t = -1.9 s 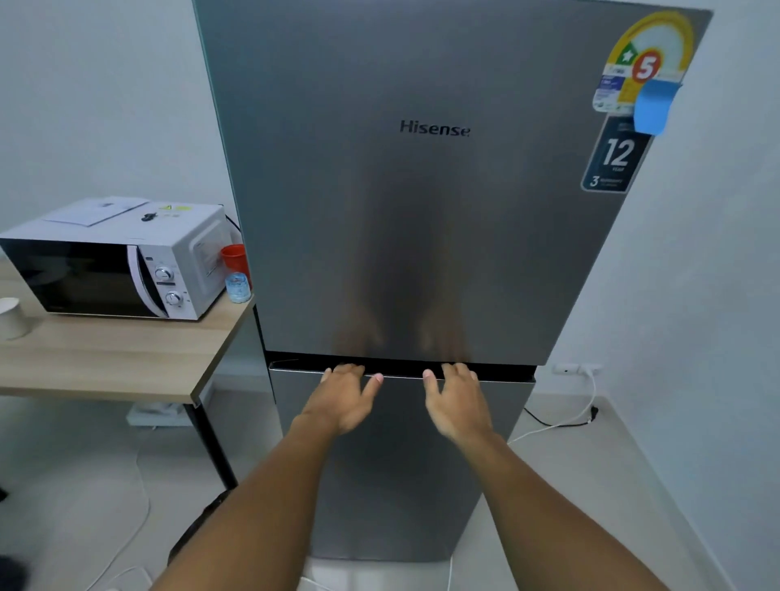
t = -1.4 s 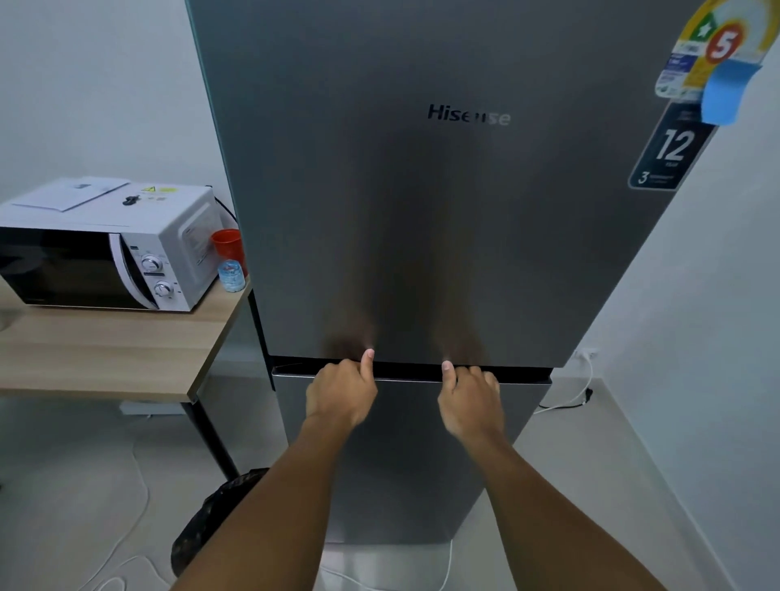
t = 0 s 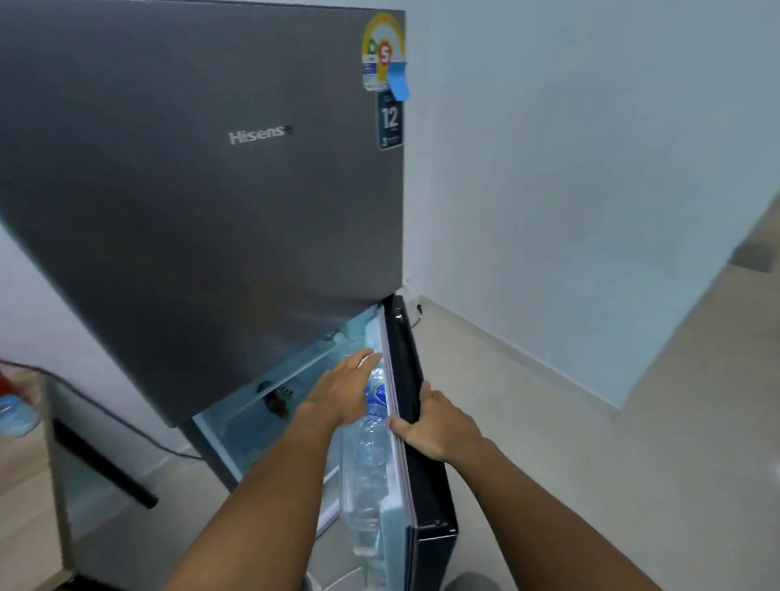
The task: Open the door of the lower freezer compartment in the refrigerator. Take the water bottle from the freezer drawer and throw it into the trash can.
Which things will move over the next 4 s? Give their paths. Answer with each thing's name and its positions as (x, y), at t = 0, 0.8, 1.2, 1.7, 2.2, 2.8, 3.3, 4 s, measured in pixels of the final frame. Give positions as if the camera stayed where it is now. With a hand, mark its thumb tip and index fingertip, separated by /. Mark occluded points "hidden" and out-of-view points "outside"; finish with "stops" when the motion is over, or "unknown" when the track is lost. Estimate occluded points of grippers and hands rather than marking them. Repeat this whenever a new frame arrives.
lower refrigerator door: (408, 469) (471, 419) (465, 401) (401, 447) stops
left hand: (356, 392)/(380, 350) (463, 346)/(471, 308) (469, 333)/(472, 292) (433, 360)/(430, 326) (329, 490)/(319, 477) (330, 549)/(320, 536) (325, 509)/(312, 499) (284, 465)/(279, 459)
right hand: (388, 415)/(423, 386) (510, 349)/(535, 349) (522, 310)/(534, 311) (490, 338)/(489, 321) (377, 451)/(377, 448) (384, 496)/(383, 490) (365, 468)/(363, 461) (313, 464)/(311, 454)

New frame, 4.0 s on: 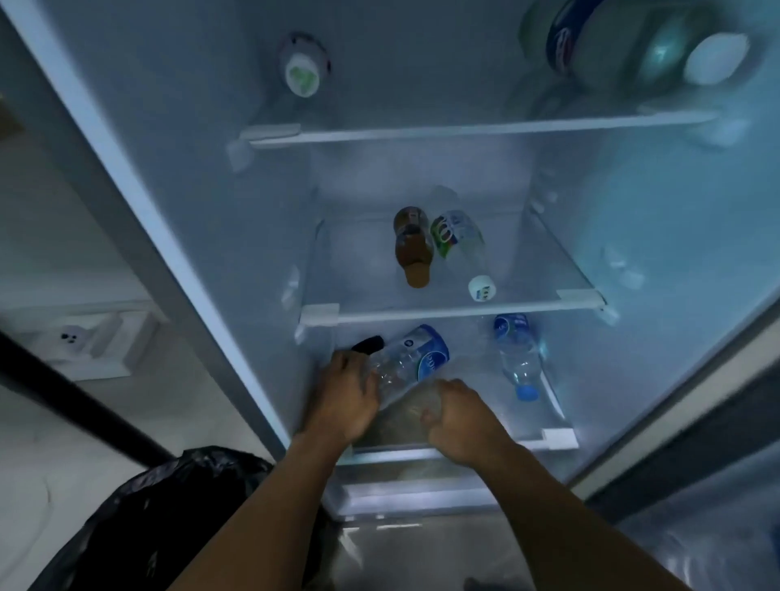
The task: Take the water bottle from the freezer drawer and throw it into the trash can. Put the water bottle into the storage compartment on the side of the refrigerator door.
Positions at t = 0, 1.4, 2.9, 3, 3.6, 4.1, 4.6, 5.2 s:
dark overripe banana: (363, 349) (363, 373) (186, 523) (192, 527) hidden hidden hidden hidden
large water bottle with light blue cap: (405, 361) (405, 361) (405, 361) (405, 361) (405, 361) (405, 361) (412, 366) (425, 410)
left hand: (370, 374)/(369, 359) (363, 394)/(359, 360) (185, 531)/(187, 511) (185, 533)/(190, 514) (242, 511)/(260, 496) (392, 445)/(371, 428) (373, 401)/(364, 380) (420, 348)/(425, 293)
right hand: (420, 409)/(427, 389) (421, 454)/(430, 400) (398, 479)/(430, 444) (397, 479)/(429, 445) (406, 482)/(424, 440) (427, 480)/(432, 445) (436, 416)/(468, 357) (396, 466)/(440, 407)

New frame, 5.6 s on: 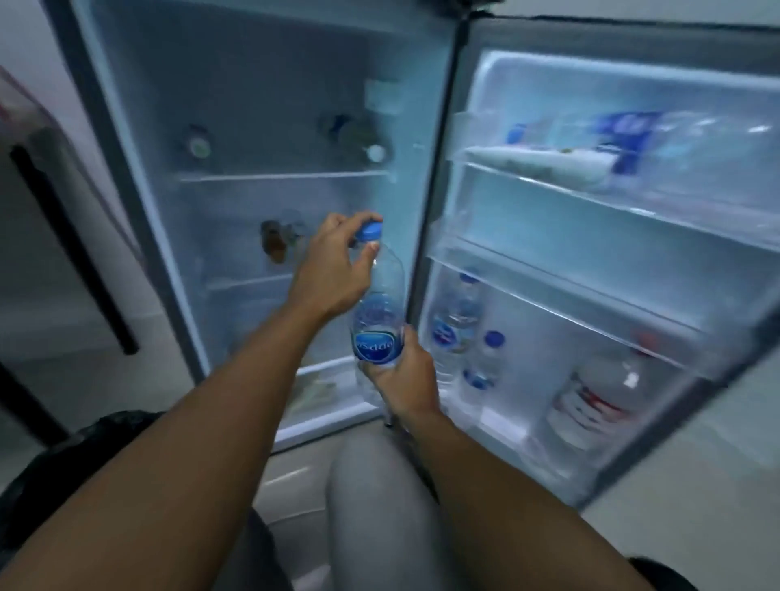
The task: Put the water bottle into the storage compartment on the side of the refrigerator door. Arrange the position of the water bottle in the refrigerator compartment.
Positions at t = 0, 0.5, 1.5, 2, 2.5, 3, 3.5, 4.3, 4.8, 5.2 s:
large water bottle with light blue cap: (378, 314) (515, 357) (529, 378) (528, 366) (529, 371) (528, 372) (528, 372) hidden hidden hidden
small water bottle with dark blue cap: (480, 372) hidden hidden hidden (480, 373) (470, 345) (369, 288) (258, 134) (268, 100) (219, 105)
left hand: (375, 246)/(381, 220) (533, 296)/(548, 265) (552, 330)/(552, 307) (498, 362)/(510, 334) (487, 348)/(486, 341) (482, 308)/(471, 306) (368, 246)/(359, 244) (269, 121)/(244, 102) (289, 100)/(264, 78) (250, 165)/(252, 144)
right hand: (355, 364)/(386, 330) (483, 394)/(522, 365) (500, 391)/(535, 389) (508, 384)/(539, 382) (509, 390)/(538, 394) (439, 388)/(478, 376) (365, 326)/(387, 315) (279, 184)/(299, 154) (287, 157)/(310, 127) (287, 169)/(292, 166)

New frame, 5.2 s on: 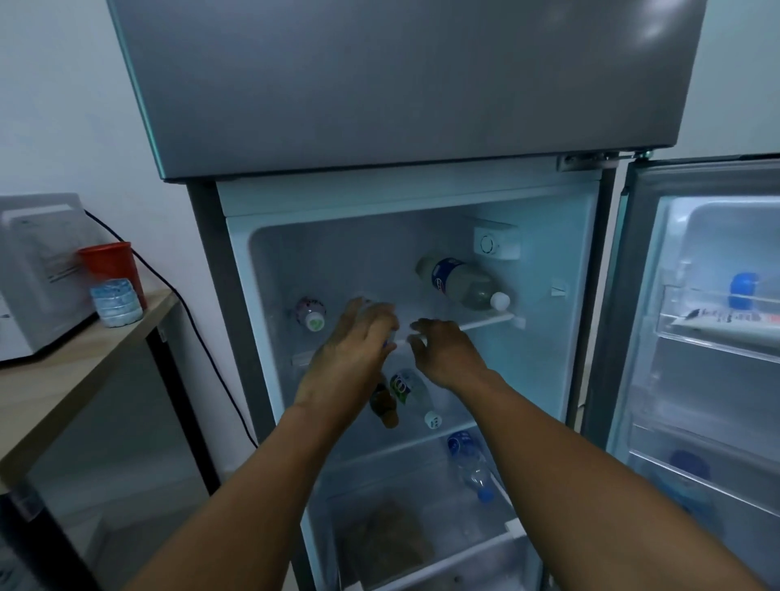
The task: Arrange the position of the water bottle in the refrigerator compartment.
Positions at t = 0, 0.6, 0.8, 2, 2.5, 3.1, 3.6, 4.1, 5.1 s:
small water bottle with dark blue cap: (369, 310) (351, 302) (343, 309) stops
small brown bottle with orange cap: (384, 403) (384, 403) (384, 403) (378, 392) (387, 371) (390, 311) (372, 298) (371, 305) (371, 305)
clear bottle with green label and white cap: (416, 397) (416, 397) (416, 397) (412, 393) (415, 393) (435, 403) (473, 355) (461, 284) (401, 297)
left hand: (385, 349)/(387, 327) (374, 328)/(372, 315) (389, 328)/(378, 310) (393, 414)/(383, 385) (396, 368)/(383, 365) (406, 336)/(408, 331) (380, 328)/(385, 308) (386, 341)/(373, 305) (385, 345)/(334, 305)
right hand: (411, 334)/(412, 326) (433, 343)/(431, 326) (432, 346)/(431, 323) (432, 420)/(441, 400) (433, 423)/(431, 413) (452, 427)/(463, 407) (482, 318)/(494, 315) (478, 255)/(495, 259) (398, 313)/(420, 283)

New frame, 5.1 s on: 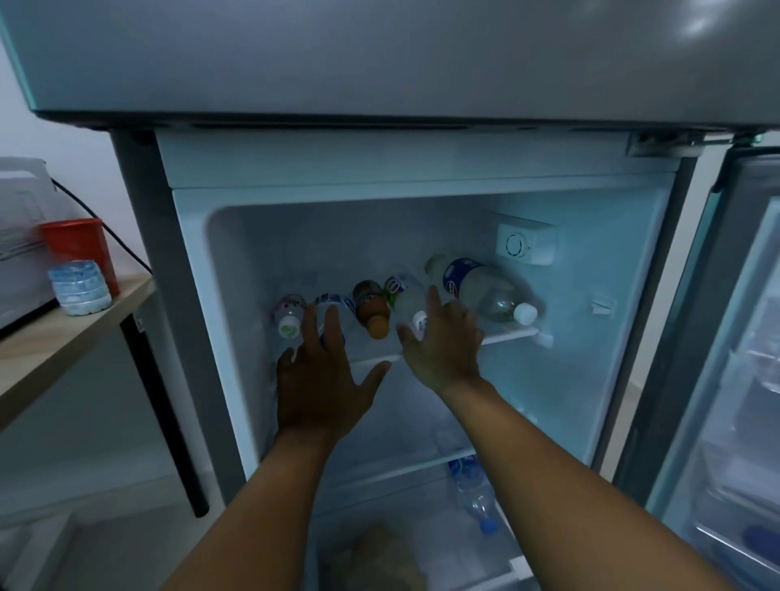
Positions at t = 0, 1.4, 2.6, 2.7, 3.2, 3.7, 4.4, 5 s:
water bottle with blue cap and blue label: (474, 491) (475, 486) (497, 306) (508, 309) (463, 306) (442, 295) stops
left hand: (386, 360)/(327, 307) (390, 359)/(333, 309) (387, 363)/(333, 305) (387, 363)/(333, 306) (386, 362)/(330, 306) (387, 359)/(327, 308) (405, 380)/(380, 320) (429, 369)/(403, 319)
right hand: (404, 321)/(431, 285) (470, 515)/(482, 505) (577, 275)/(579, 275) (595, 277)/(594, 278) (471, 316)/(487, 298) (454, 314)/(462, 289) (412, 359)/(435, 310) (490, 372)/(486, 343)

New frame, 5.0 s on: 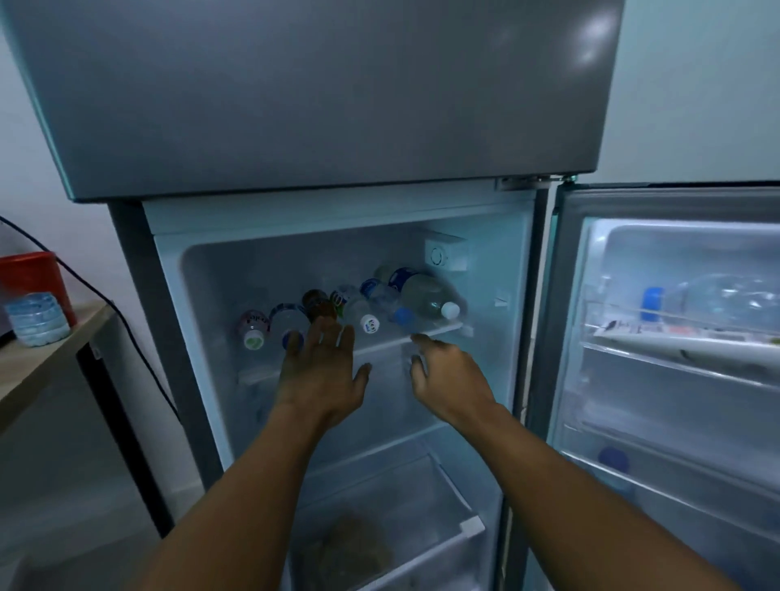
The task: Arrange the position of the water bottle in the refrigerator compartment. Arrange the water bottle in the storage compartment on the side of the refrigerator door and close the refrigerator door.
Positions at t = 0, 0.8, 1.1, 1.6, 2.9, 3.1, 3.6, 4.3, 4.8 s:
lower refrigerator door: (676, 396) (676, 396) (676, 396) (676, 396) (676, 396) (692, 458) (681, 533) (465, 553) (414, 477)
left hand: (369, 361)/(347, 323) (632, 550)/(636, 472) (621, 543)/(622, 459) (623, 556)/(632, 458) outside outside outside outside outside/(369, 494)
right hand: (418, 359)/(416, 338) outside/(755, 553) (737, 588)/outside (730, 529)/(761, 510) outside outside unknown

